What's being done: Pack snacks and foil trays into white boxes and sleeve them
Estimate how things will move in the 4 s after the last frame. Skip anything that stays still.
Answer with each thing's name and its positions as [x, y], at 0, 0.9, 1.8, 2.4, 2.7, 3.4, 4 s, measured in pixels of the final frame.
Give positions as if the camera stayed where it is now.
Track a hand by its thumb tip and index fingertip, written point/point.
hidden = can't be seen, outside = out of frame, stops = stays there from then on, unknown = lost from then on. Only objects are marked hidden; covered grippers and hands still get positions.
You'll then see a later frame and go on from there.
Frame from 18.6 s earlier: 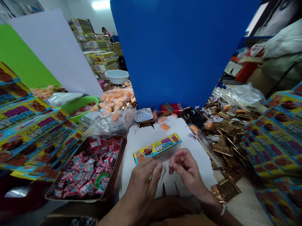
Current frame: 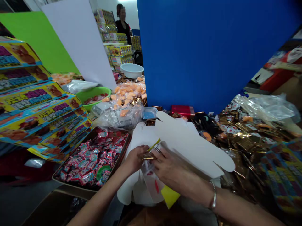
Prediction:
unfolded yellow carton with white inside: [182, 154] [181, 152] [181, 154] [182, 151] [181, 154] [176, 150] [175, 152]
foil tray: [155, 157] [158, 157] [159, 155] [158, 165] [161, 156] [155, 154] [154, 156]
gold snack packet: [150, 157] [157, 158] [159, 162] [160, 165] [165, 163] [160, 156] [163, 161]
small red sachet: [157, 186] [157, 186] [157, 186] [157, 186] [157, 186] [155, 162] [154, 151]
left hand: [148, 154]/[150, 153] [154, 170]/[157, 161] [152, 162]/[155, 162] [158, 178]/[155, 167] [159, 173]/[160, 152] [166, 179]/[167, 178] [152, 153]/[153, 138]
right hand: [157, 172]/[155, 169] [168, 156]/[160, 155] [166, 170]/[164, 171] [164, 163]/[160, 162] [171, 177]/[174, 182] [203, 160]/[203, 163] [212, 165]/[210, 165]

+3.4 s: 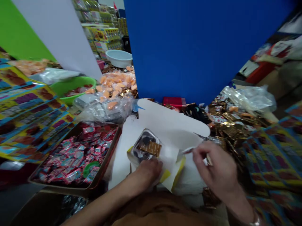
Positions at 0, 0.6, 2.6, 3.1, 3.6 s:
unfolded yellow carton with white inside: [168, 141] [166, 143] [158, 144] [159, 144] [151, 136]
foil tray: [147, 146] [145, 148] [169, 155] stops
gold snack packet: [151, 148] [155, 153] [164, 155] hidden hidden
small red sachet: [145, 156] [144, 143] [154, 169] hidden hidden
left hand: [158, 170]/[158, 169] [143, 146]/[143, 131] unknown
right hand: [192, 149]/[192, 152] [200, 153]/[199, 153] [178, 145]/[174, 143] [176, 142]/[175, 140] [194, 146]/[190, 147]

